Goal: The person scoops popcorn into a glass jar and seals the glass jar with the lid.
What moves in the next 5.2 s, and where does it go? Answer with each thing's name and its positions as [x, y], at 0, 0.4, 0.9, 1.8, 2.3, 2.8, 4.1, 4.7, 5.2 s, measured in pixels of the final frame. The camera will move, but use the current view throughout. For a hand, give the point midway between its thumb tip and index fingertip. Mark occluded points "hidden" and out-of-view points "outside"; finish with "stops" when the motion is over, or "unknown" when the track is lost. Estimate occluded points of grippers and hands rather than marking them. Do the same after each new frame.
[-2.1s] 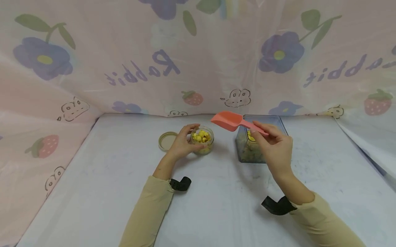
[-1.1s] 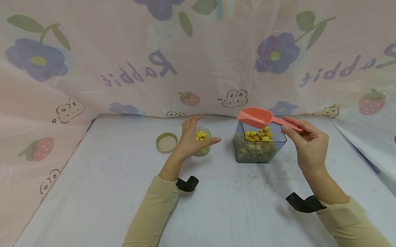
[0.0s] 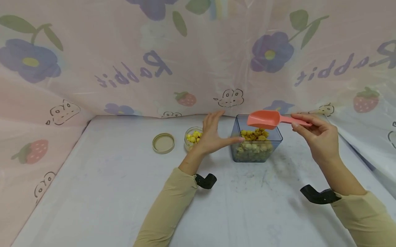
pink plastic scoop: [272, 120] [272, 126] [272, 128] [276, 129] [274, 129] [268, 130] [263, 128] [265, 124] [270, 123]
scoopful of yellow popcorn: hidden hidden hidden hidden hidden hidden [246, 129] [248, 124] [252, 122]
left hand: [235, 124] [244, 123] [249, 126] stops
right hand: [296, 119] [293, 123] [293, 125] [296, 123] [289, 123] [283, 124] [279, 125] [282, 124] [286, 122]

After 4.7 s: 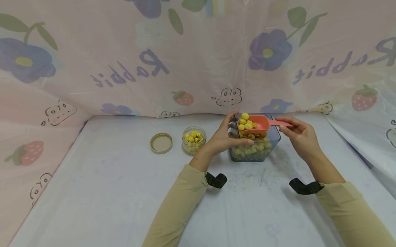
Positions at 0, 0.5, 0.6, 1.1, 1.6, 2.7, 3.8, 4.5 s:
pink plastic scoop: [264, 123] [269, 122] [269, 122] [270, 121] [264, 121] [243, 124] [222, 133] [216, 135]
scoopful of yellow popcorn: [246, 123] [250, 121] [250, 120] [250, 119] [245, 119] [223, 121] [203, 129] [201, 131]
left hand: [248, 125] [247, 125] [248, 125] [246, 125] [238, 126] [205, 129] [195, 136] [194, 136]
right hand: [280, 123] [285, 121] [286, 121] [287, 121] [282, 121] [262, 126] [241, 136] [233, 140]

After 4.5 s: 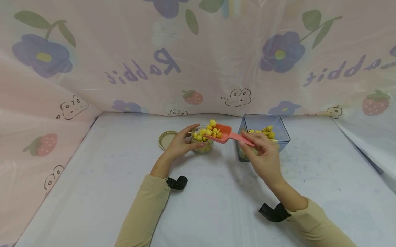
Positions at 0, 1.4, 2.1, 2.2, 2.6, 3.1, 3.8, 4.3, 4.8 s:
pink plastic scoop: [226, 134] [223, 136] [218, 132] [218, 130] [223, 129] [230, 124] [246, 119] [265, 116] [274, 118]
scoopful of yellow popcorn: [211, 130] [206, 134] [202, 134] [200, 134] hidden hidden hidden hidden hidden
right hand: [243, 139] [237, 138] [232, 130] [232, 129] [238, 127] [248, 125] [269, 120] [288, 118] [298, 120]

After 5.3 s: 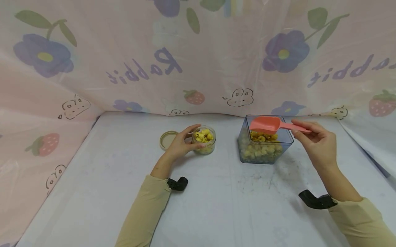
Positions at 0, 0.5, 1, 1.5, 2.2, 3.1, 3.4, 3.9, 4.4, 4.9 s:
pink plastic scoop: [274, 126] [270, 129] [271, 134] [275, 138] stops
right hand: [296, 126] [290, 128] [289, 131] [289, 136] [291, 128] [268, 125] [253, 127] [238, 127] [226, 131] [219, 135]

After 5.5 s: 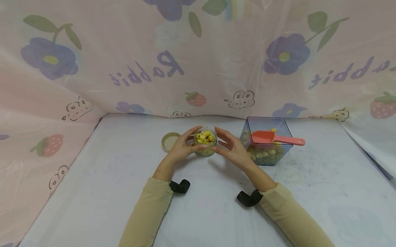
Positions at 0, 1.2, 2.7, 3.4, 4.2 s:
left hand: [205, 136] [205, 137] [177, 136] [173, 142] [174, 137]

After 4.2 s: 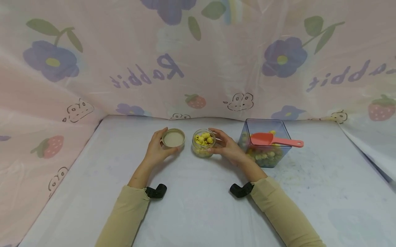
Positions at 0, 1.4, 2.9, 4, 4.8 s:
beige round jar lid: [173, 139] [180, 136] [180, 134] [187, 130] [197, 132]
left hand: [174, 138] [179, 136] [181, 134] [189, 131] [199, 132]

